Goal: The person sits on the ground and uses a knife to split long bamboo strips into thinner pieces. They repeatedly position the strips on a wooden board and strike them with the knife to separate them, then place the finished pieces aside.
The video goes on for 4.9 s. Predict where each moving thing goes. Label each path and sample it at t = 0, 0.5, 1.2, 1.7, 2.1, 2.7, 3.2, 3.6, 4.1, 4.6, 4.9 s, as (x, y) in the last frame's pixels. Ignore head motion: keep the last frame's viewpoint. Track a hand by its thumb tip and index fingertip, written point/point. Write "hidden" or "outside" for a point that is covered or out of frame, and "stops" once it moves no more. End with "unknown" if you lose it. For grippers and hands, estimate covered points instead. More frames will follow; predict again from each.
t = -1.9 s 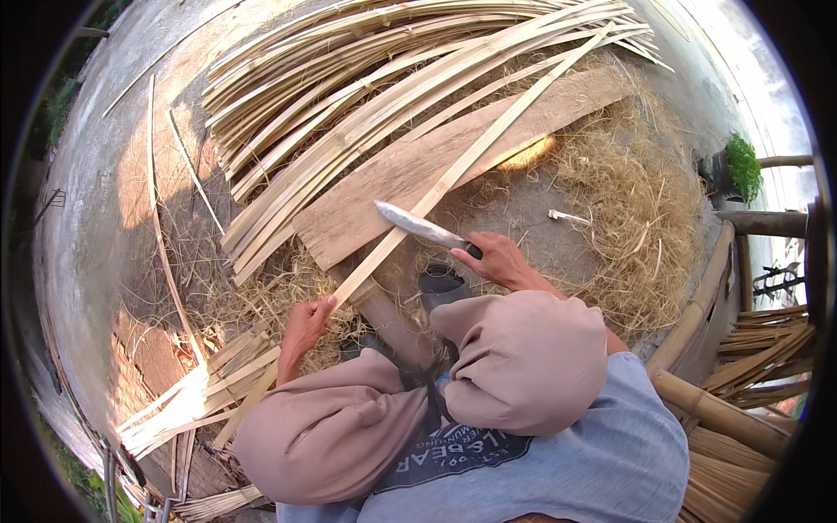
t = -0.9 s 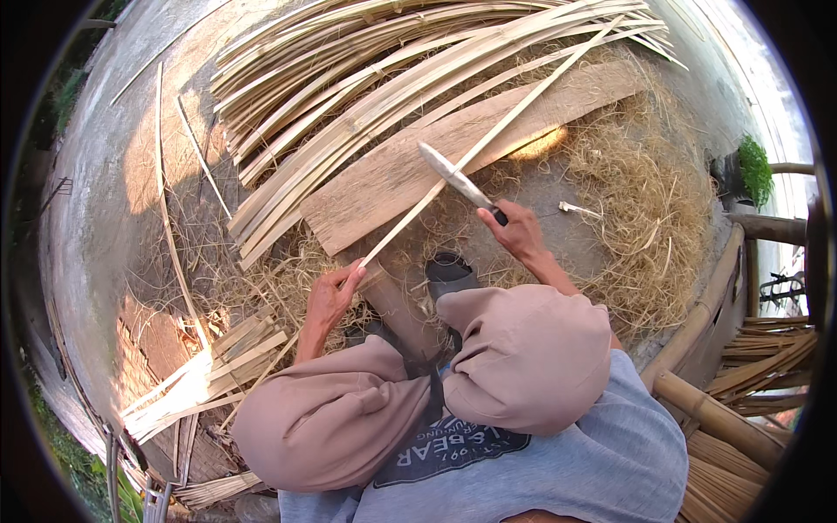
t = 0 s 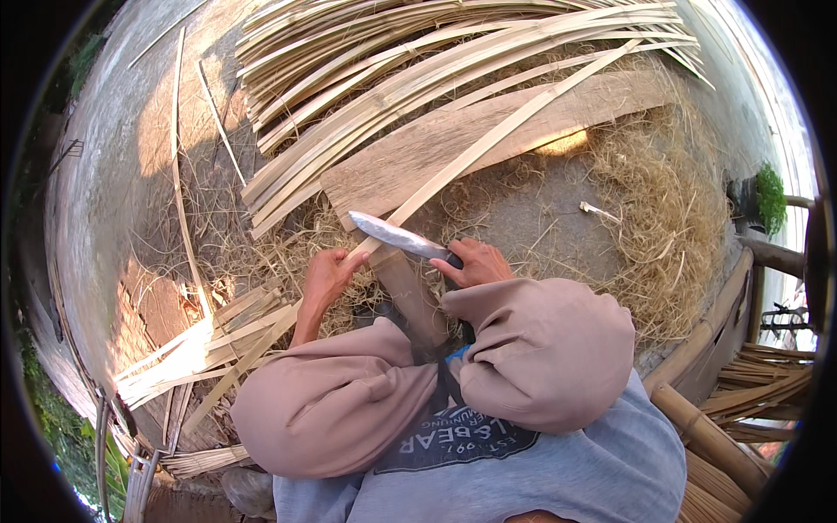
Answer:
knife with black handle: (407, 241) (465, 186) (485, 161) (574, 145) (573, 145) (572, 143) (574, 145) (571, 147) (548, 143) (496, 166) (536, 151)
long bamboo strip: (398, 217) (411, 204) (397, 208) (382, 229) (386, 225) (387, 225) (387, 226) (415, 204) (406, 212) (394, 220) (396, 216)
left hand: (366, 254)/(353, 271) (338, 279)/(328, 295) (313, 287)/(303, 304) (357, 267)/(341, 248) (336, 255)/(333, 253) (319, 239)/(326, 253) (358, 256)/(372, 257) (343, 246)/(332, 245) (338, 269)/(327, 292) (352, 254)/(347, 280) (354, 254)/(340, 279)
right hand: (436, 258)/(459, 256) (482, 213)/(500, 222) (506, 185)/(527, 195) (570, 150)/(576, 175) (568, 148)/(573, 176) (566, 148)/(570, 173) (568, 149)/(572, 173) (567, 149)/(569, 179) (541, 163)/(551, 189) (498, 184)/(510, 206) (534, 181)/(549, 196)

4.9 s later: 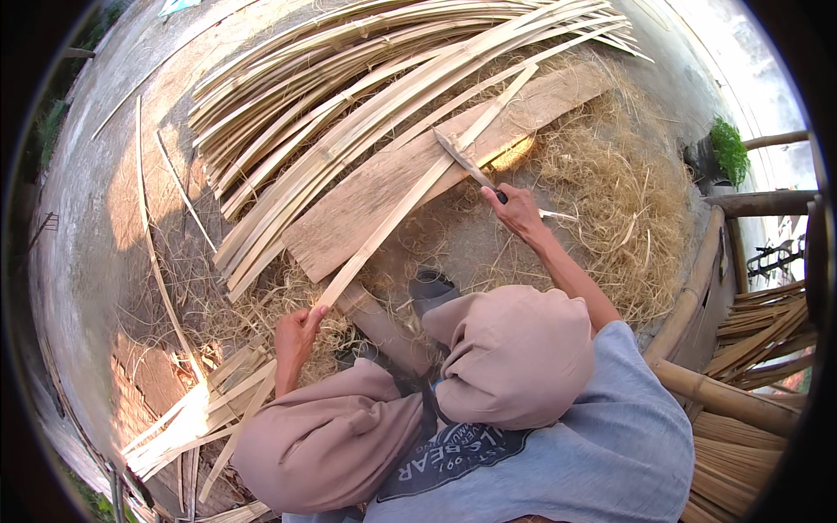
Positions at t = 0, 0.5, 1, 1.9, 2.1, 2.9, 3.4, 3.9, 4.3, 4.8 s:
knife with black handle: (473, 171) (458, 185) (472, 168) (532, 142) (526, 163) (418, 218) (482, 149) (488, 157) (433, 189) (413, 211)
long bamboo strip: (354, 264) (340, 293) (327, 316) (341, 283) (348, 269) (355, 268) (352, 274) (345, 279) (343, 283) (339, 284)
left hand: (323, 307)/(315, 333) (285, 362)/(281, 382) (273, 394)/(271, 407) (283, 374)/(279, 369) (327, 320)/(314, 299) (345, 291)/(342, 278) (337, 298)/(336, 285) (312, 334)/(311, 331) (338, 300)/(327, 310) (320, 323)/(312, 334)
right hand: (476, 201)/(495, 210) (477, 203)/(497, 208) (495, 177)/(515, 188) (531, 143)/(529, 167) (525, 166)/(509, 184) (439, 242)/(459, 243) (482, 174)/(502, 185) (492, 171)/(508, 188) (442, 221)/(464, 229) (437, 230)/(463, 230)

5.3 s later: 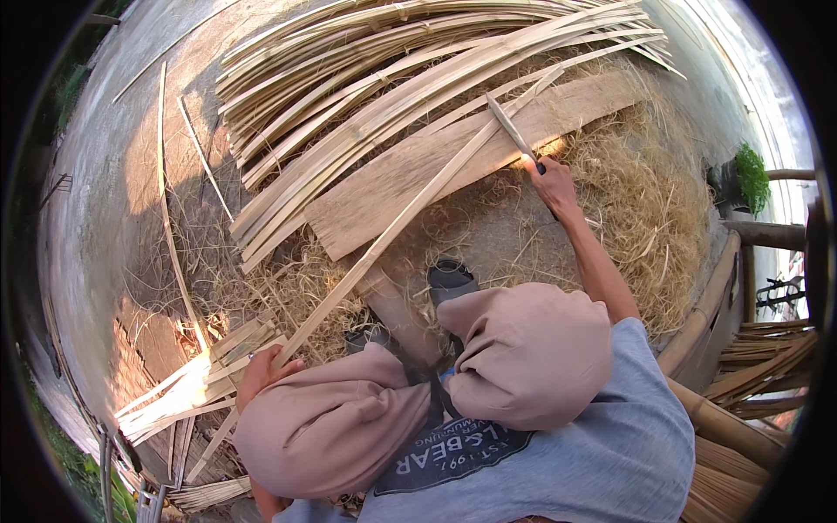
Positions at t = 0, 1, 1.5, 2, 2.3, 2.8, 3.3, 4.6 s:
knife with black handle: (518, 139) (547, 152) (420, 240) (504, 165) (521, 152) (551, 147) (515, 165) (423, 245)
long bamboo strip: (356, 273) (351, 278) (368, 260) (366, 258) (361, 259) (356, 261) (367, 263) (374, 268)
left hand: (286, 344)/(288, 348) (312, 331)/(309, 336) (375, 267)/(367, 252) (368, 265)/(363, 252) (360, 268)/(355, 258) (355, 271)/(347, 259) (376, 266)/(372, 242) (382, 269)/(370, 278)
right hand: (524, 161)/(539, 177) (538, 162)/(549, 184) (453, 250)/(471, 251) (501, 195)/(517, 208) (521, 171)/(533, 190) (544, 163)/(557, 186) (520, 187)/(534, 205) (459, 253)/(481, 252)

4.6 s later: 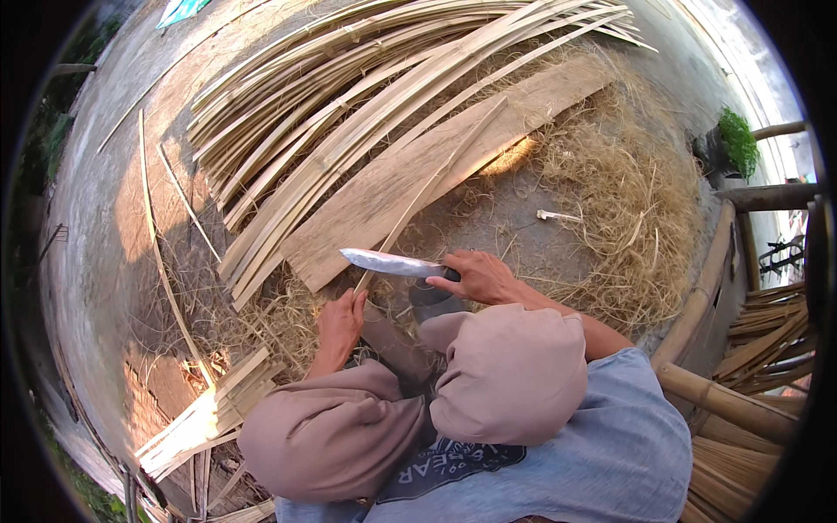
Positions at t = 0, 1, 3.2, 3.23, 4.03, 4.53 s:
knife with black handle: (400, 265) (524, 142) (472, 180) (448, 196) (492, 179) (504, 170)
long bamboo strip: (357, 292) (328, 307) (330, 315) stops
left hand: (364, 292)/(355, 302) (329, 316)/(320, 329) (327, 326)/(318, 310) stops
right hand: (436, 270)/(460, 265) (519, 147)/(530, 173) (485, 189)/(504, 208) (474, 208)/(495, 221) (479, 204)/(501, 219) (488, 197)/(508, 212)

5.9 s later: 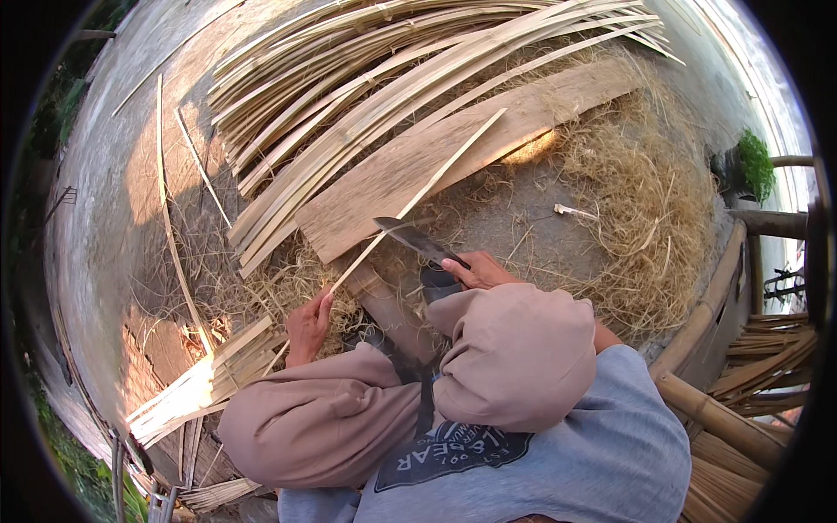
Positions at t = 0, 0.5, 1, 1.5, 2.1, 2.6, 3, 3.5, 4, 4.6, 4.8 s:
knife with black handle: (422, 245) (454, 211) (467, 166) (493, 165) (445, 195) (543, 142) (552, 140) (523, 141) (576, 122) (417, 163) (379, 194)
long bamboo strip: (335, 288) (337, 288) (337, 271) (347, 268) (356, 254) (356, 251) (358, 249) (353, 260) (285, 289) (163, 412) (188, 405)
left hand: (328, 298)/(326, 287) (343, 299)/(327, 274) (347, 298)/(334, 268) (342, 301)/(332, 280) (367, 264)/(365, 248) (340, 285)/(340, 273) (331, 287)/(332, 277) (317, 301)/(318, 298) (257, 347)/(247, 326) (183, 383)/(163, 365) (205, 397)/(188, 390)
right hand: (449, 250)/(463, 271) (459, 221)/(466, 246) (471, 199)/(481, 175) (480, 179)/(498, 196) (452, 228)/(476, 230) (523, 162)/(534, 181) (534, 152)/(541, 170) (522, 160)/(533, 176) (559, 124)/(568, 147) (428, 196)/(450, 185) (407, 231)/(428, 207)

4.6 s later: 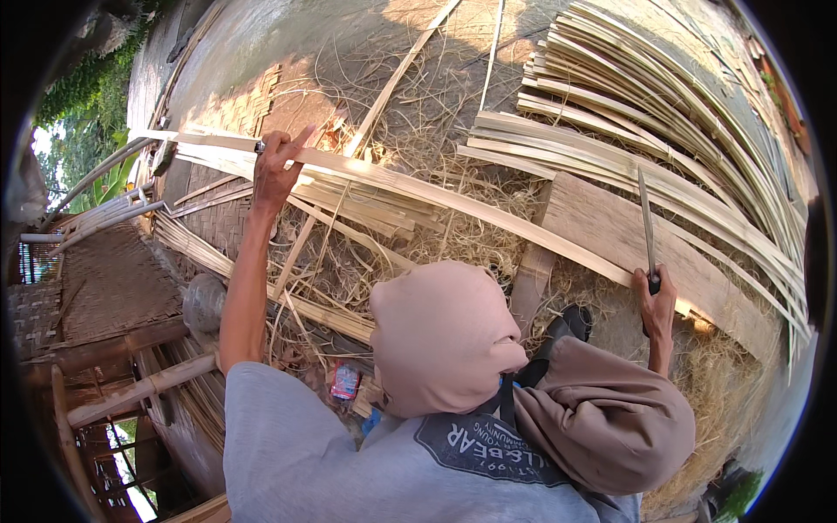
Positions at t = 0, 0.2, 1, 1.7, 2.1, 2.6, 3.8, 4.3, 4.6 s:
knife with black handle: (650, 245) (612, 231) (613, 222) (596, 211) (651, 301) (643, 320) (659, 291) (633, 284) (662, 286)
long bamboo strip: (386, 178) (380, 198) (356, 217) (366, 207) (349, 208) stops
long bamboo strip: (654, 218) (654, 218) (654, 218) (654, 218) (654, 218) (658, 216) (644, 267) (632, 267) (618, 260)
left hand: (306, 157)/(313, 126) (302, 186)/(295, 165) (383, 186)/(387, 200) (331, 202)/(337, 200) (419, 150)/(414, 139) (519, 161)/(520, 149) (531, 247)/(501, 255) (466, 239)/(440, 249) (430, 231)/(405, 242)
right hand: (634, 271)/(647, 281) (600, 273)/(625, 276) (599, 270)/(623, 274) (593, 258)/(611, 255) (631, 317)/(634, 329) (632, 326)/(625, 333) (640, 311)/(636, 329) (660, 307)/(654, 326) (678, 320)/(669, 336)

